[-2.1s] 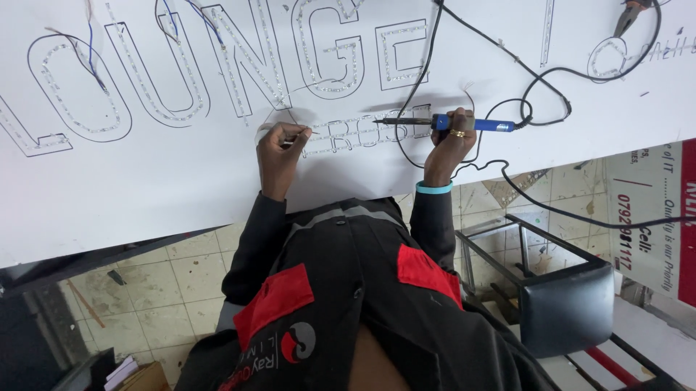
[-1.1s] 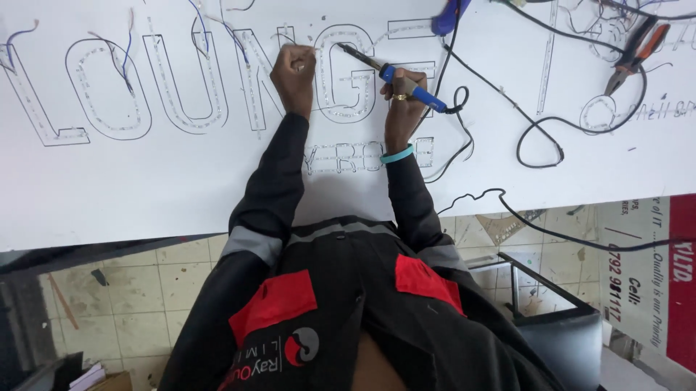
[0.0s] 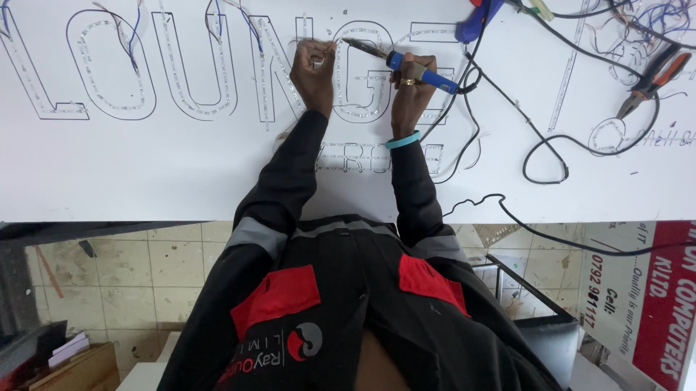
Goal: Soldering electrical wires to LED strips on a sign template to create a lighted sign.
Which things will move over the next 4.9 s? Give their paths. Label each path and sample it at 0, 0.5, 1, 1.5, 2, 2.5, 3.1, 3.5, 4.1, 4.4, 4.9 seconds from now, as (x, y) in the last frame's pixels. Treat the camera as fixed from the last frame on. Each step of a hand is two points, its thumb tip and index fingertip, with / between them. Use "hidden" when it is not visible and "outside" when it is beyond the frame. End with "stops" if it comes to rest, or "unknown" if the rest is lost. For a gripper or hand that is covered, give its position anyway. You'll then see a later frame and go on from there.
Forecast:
blue soldering iron: (399, 62) (397, 62) (390, 61) (389, 58) (389, 58) (389, 58) (392, 60) (394, 63) (423, 80) (425, 82) (433, 86)
right hand: (410, 55)/(407, 63) (406, 56)/(406, 63) (397, 51)/(398, 62) (396, 49)/(398, 58) (397, 49)/(398, 58) (398, 48)/(400, 59) (400, 53)/(401, 61) (403, 51)/(401, 60) (440, 73)/(432, 83) (442, 75)/(436, 84) (451, 78)/(443, 87)

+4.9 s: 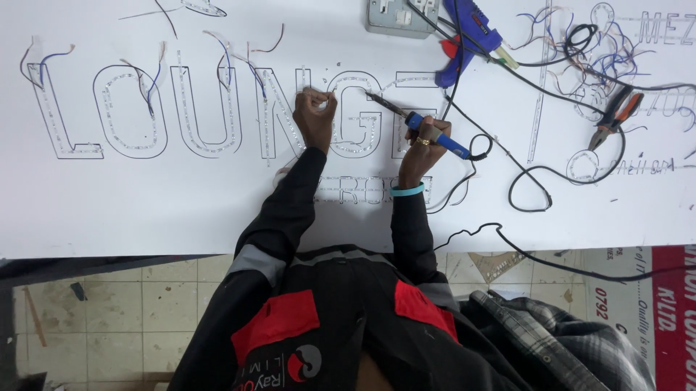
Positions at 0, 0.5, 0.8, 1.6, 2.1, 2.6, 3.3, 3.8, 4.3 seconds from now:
blue soldering iron: (418, 122) (434, 129) (471, 140) (579, 173) (573, 154) (506, 137) (404, 164) (373, 166) (434, 171)
short thin electrical wire: hidden hidden hidden (516, 18) (527, 63) (462, 143) (377, 174) (353, 182) (365, 156)
left hand: (331, 94)/(325, 100) (337, 99)/(319, 87) (341, 133)/(333, 128) (508, 16)/(512, 6) (521, 64)/(512, 68) (465, 128)/(463, 129) (376, 202)/(384, 197) (357, 187)/(356, 183) (359, 159)/(360, 157)
right hand: (432, 115)/(427, 122) (451, 123)/(443, 130) (490, 137)/(479, 142) (586, 177)/(577, 177) (569, 156)/(570, 152) (467, 142)/(500, 142) (390, 178)/(405, 171) (361, 185)/(371, 175) (452, 171)/(442, 168)

